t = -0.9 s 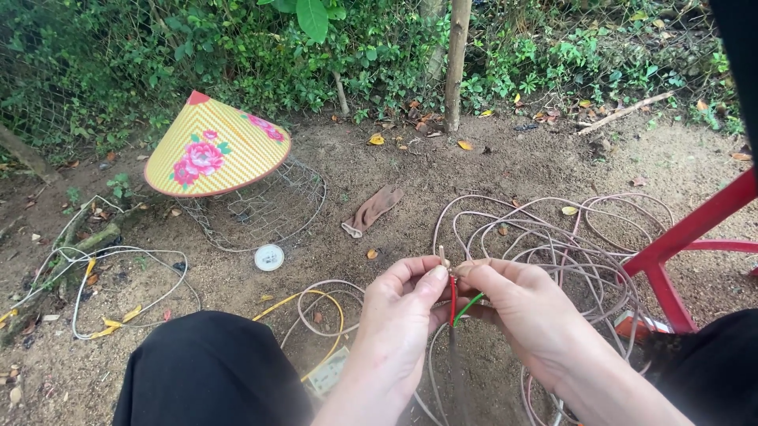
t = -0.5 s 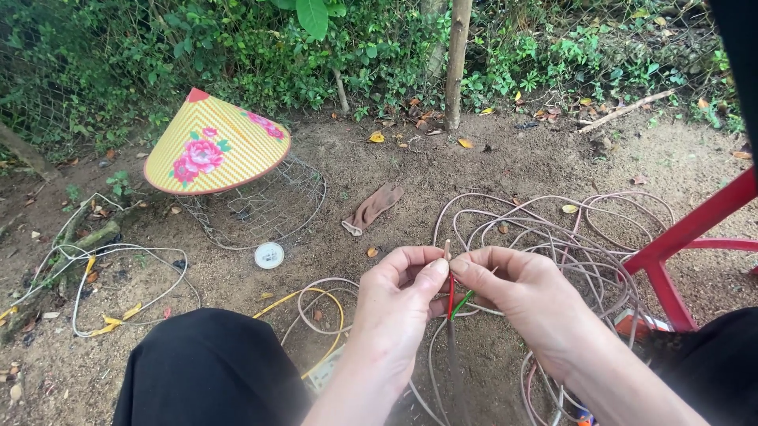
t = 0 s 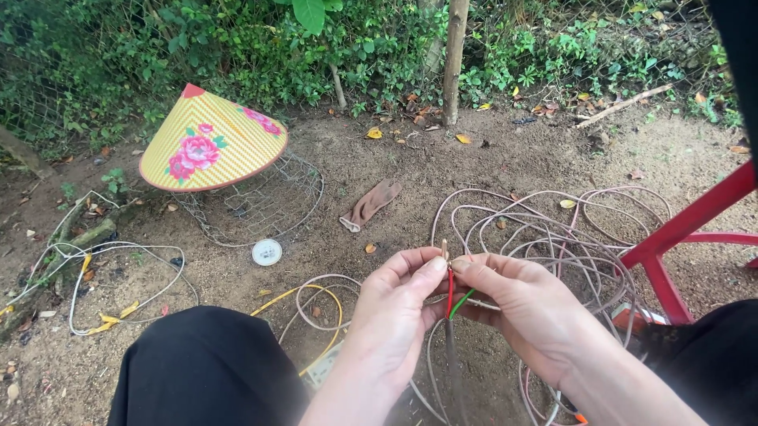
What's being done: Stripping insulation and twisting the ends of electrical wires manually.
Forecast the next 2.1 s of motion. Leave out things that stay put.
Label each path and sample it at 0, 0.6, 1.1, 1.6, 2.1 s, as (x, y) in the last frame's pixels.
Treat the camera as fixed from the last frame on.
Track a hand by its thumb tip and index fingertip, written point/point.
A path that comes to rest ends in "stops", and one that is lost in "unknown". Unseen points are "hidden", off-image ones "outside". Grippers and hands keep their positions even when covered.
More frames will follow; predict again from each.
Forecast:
dark cable with red and green wires: (450, 305) (459, 313) (490, 327) (544, 329) (519, 324)
left hand: (438, 266)/(443, 255) (448, 268)/(460, 269) (482, 287)/(492, 284) (539, 287)/(544, 288) (515, 285)/(522, 279)
right hand: (465, 262)/(450, 271) (476, 271)/(464, 272) (503, 293)/(495, 295) (565, 288)/(557, 293) (542, 288)/(533, 292)

